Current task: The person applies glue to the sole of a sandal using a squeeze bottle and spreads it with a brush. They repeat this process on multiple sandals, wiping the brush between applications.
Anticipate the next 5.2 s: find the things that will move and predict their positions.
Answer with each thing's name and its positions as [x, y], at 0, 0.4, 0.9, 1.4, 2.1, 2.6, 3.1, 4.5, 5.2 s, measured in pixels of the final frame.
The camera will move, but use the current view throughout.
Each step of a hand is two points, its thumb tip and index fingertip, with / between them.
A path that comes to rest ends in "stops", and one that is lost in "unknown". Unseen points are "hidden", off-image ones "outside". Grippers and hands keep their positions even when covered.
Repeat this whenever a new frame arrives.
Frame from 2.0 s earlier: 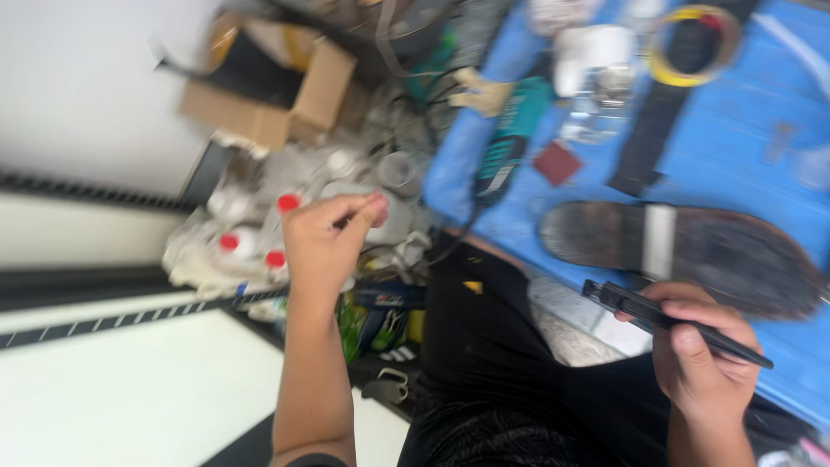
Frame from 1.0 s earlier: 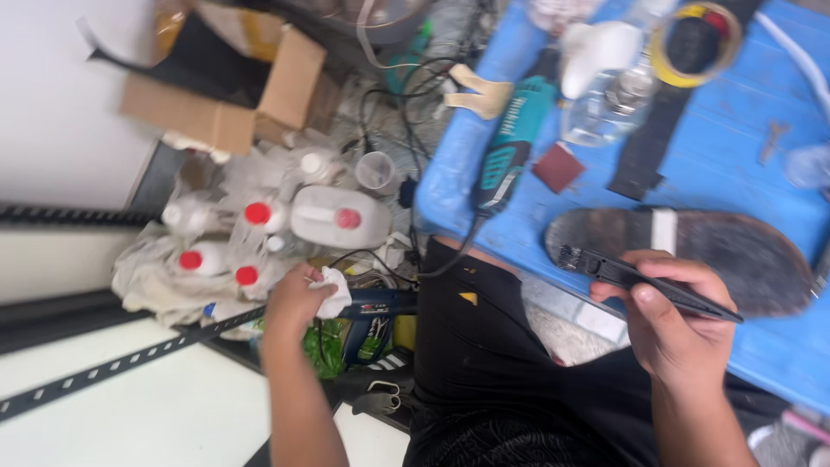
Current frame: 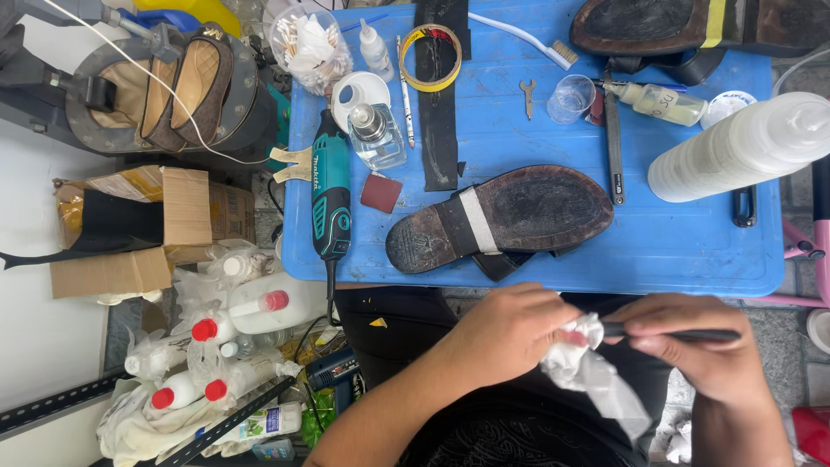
black glue brush: [664, 333] [671, 296] [636, 320] [695, 278] [717, 251] [727, 272] [570, 301] [687, 217] [686, 226]
crumpled white tissue: [586, 366] [624, 333] [537, 379] [411, 361] hidden hidden hidden hidden hidden
dark sandal with white tape band: [501, 218] [501, 218] [501, 218] [501, 218] [501, 218] [514, 212] [492, 221] [490, 160] [490, 160]
large white squeeze bottle: [739, 149] [739, 149] [739, 149] [739, 149] [739, 149] [739, 149] [739, 149] [737, 147] [655, 179]
left hand: [577, 332]/[573, 316] [598, 312]/[593, 276] [543, 340]/[549, 331] [400, 331]/[421, 313] [445, 250]/[444, 221] [507, 279]/[509, 153] [513, 269]/[448, 155] [468, 225]/[455, 219] [451, 206]/[448, 210]
right hand: [642, 346]/[636, 329] [672, 305]/[672, 297] [639, 338]/[628, 326] [714, 277]/[702, 274] [761, 255]/[719, 258] [762, 236]/[712, 264] [551, 294]/[528, 251] [769, 157]/[722, 133] [638, 206]/[664, 173]

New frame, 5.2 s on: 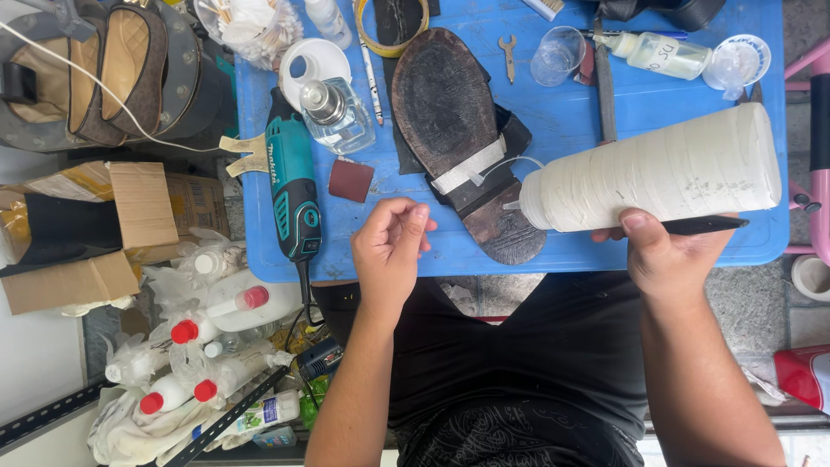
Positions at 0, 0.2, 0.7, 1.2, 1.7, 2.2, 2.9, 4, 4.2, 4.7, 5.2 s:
black glue brush: [687, 226] [681, 226] [697, 235] [711, 278] [663, 263] [678, 270] [633, 241] [645, 191] [634, 182] [636, 177] [602, 174]
dark sandal with white tape band: [463, 145] [463, 145] [463, 145] [463, 145] [463, 145] [463, 145] [463, 145] [463, 145] [463, 145] [474, 150] [482, 168]
large white squeeze bottle: [652, 171] [648, 171] [669, 176] [679, 220] [631, 208] [649, 212] [630, 181] [747, 103] stops
left hand: [425, 209]/[423, 212] [424, 208]/[431, 208] [425, 209]/[432, 209] [422, 209]/[428, 208] [421, 210]/[428, 210] [424, 211]/[429, 211] [419, 213]/[424, 203] [504, 284]/[478, 203] [468, 260]/[476, 180] [450, 177]/[523, 136] [454, 218]/[523, 164]
right hand: [634, 206]/[661, 161] [625, 207]/[650, 175] [641, 211]/[678, 172] [652, 250]/[696, 191] [607, 236]/[658, 173] [624, 241]/[670, 184] [696, 180]/[629, 168] [683, 171]/[615, 167] [602, 184]/[610, 171] [603, 189]/[624, 164] [575, 190]/[589, 170]

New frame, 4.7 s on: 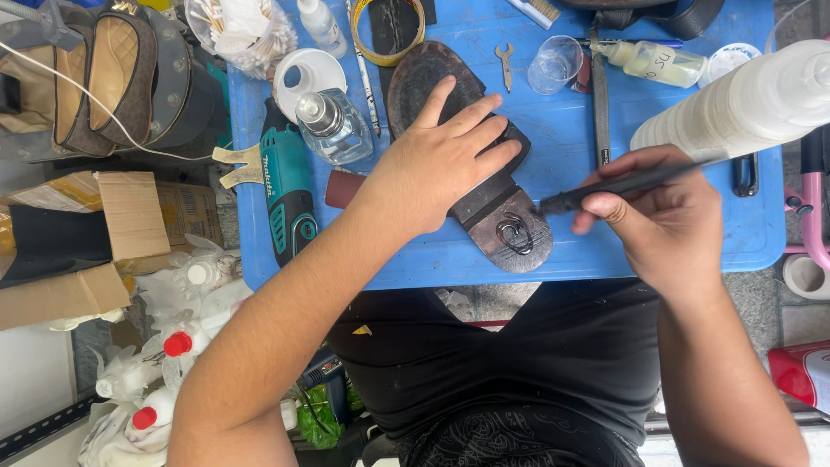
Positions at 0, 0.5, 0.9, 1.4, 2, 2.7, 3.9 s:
black glue brush: [625, 184] [592, 182] [602, 170] [609, 169] [583, 171] [572, 177] [651, 197]
dark sandal with white tape band: [464, 158] [472, 176] [470, 175] [472, 177] [470, 176] [470, 177] [475, 186]
left hand: [440, 188]/[511, 145] [446, 228]/[512, 172] [447, 228]/[511, 174] [448, 228]/[513, 176] [446, 227]/[509, 177] [444, 226]/[510, 177] [459, 231]/[519, 180]
right hand: [593, 198]/[612, 172] [565, 199]/[578, 178] [571, 184]/[580, 169] [578, 172]/[593, 157] [554, 188]/[564, 173] [546, 193]/[560, 175] [621, 206]/[635, 190]

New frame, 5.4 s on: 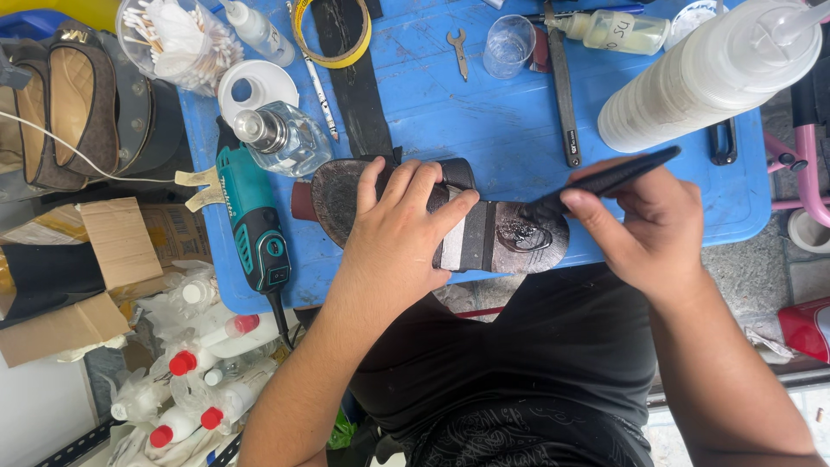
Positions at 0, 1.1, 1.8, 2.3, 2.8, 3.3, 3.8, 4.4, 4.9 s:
black glue brush: [603, 180] [628, 187] [608, 194] [618, 171] [600, 196] [630, 188] [584, 202] [603, 213] [584, 228]
dark sandal with white tape band: [438, 221] [426, 236] [423, 238] [424, 241] [420, 243] [419, 244] [418, 246] [415, 237] [415, 238]
left hand: [448, 273]/[474, 199] [453, 284]/[451, 201] [456, 287]/[444, 203] [460, 289]/[440, 206] [462, 288]/[434, 206] [463, 292]/[428, 210] [465, 289]/[423, 210] [461, 280]/[425, 200] [463, 282]/[425, 200]
right hand: [568, 198]/[579, 177] [596, 192]/[611, 179] [577, 198]/[591, 188] [592, 164]/[608, 161] [574, 189]/[582, 193] [603, 174]/[612, 176] [557, 199]/[562, 203] [570, 217]/[581, 199] [586, 234]/[561, 217]

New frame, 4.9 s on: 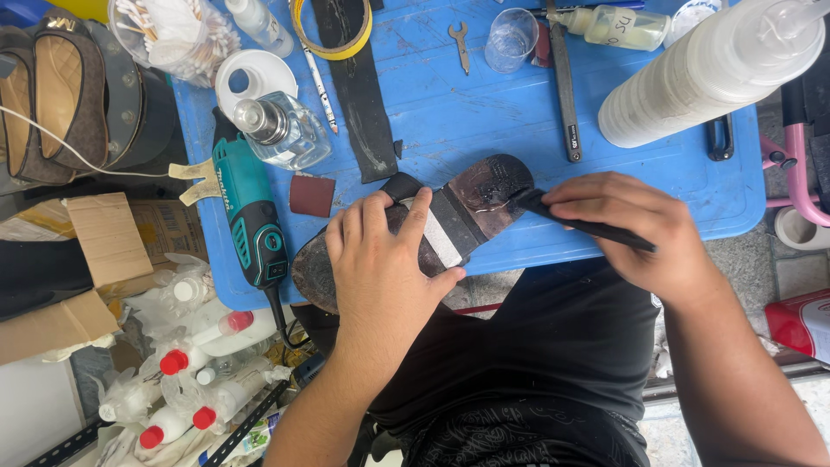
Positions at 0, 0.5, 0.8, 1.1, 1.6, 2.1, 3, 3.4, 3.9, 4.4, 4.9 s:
black glue brush: [584, 222] [576, 223] [565, 235] [572, 235] [554, 247] [555, 222] [564, 221] [550, 237] [546, 256] [564, 249] [580, 206]
right hand: [585, 228]/[560, 211] [566, 226]/[547, 203] [569, 240]/[542, 219] [579, 243]/[550, 220] [549, 254]/[527, 238] [548, 224]/[523, 210] [563, 225]/[538, 206] [554, 247]/[527, 225] [536, 264]/[521, 243] [549, 253]/[535, 237] [558, 210]/[562, 206]

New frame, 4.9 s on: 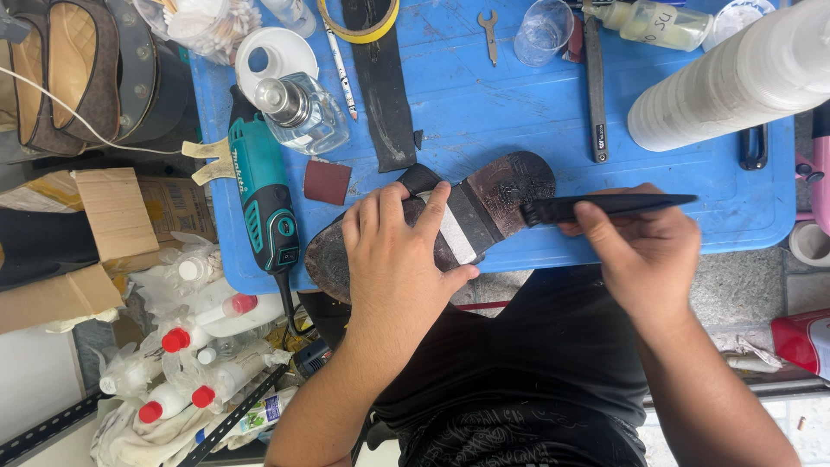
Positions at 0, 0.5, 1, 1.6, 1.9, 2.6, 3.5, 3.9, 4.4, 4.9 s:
black glue brush: [607, 206] [593, 204] [562, 150] [557, 127] [582, 129] [511, 120] [616, 174] [746, 206] [761, 277] [808, 250]
dark sandal with white tape band: [431, 226] [431, 225] [430, 227] [432, 228] [432, 227] [429, 226] [433, 227] [437, 224] [540, 264] [483, 161]
left hand: [476, 275]/[441, 189] [476, 274]/[441, 188] [474, 281]/[445, 189] [474, 278]/[446, 188] [475, 281]/[446, 189] [474, 279]/[446, 187] [473, 283]/[447, 190] [460, 290]/[440, 179] [517, 325]/[552, 207] [440, 212]/[547, 141]
right hand: [584, 210]/[588, 206] [570, 207]/[576, 203] [537, 173]/[545, 149] [536, 145]/[545, 131] [559, 140]/[573, 129] [500, 136]/[519, 125] [596, 179]/[619, 163] [726, 209]/[776, 188] [739, 280]/[733, 262] [804, 216]/[791, 201]

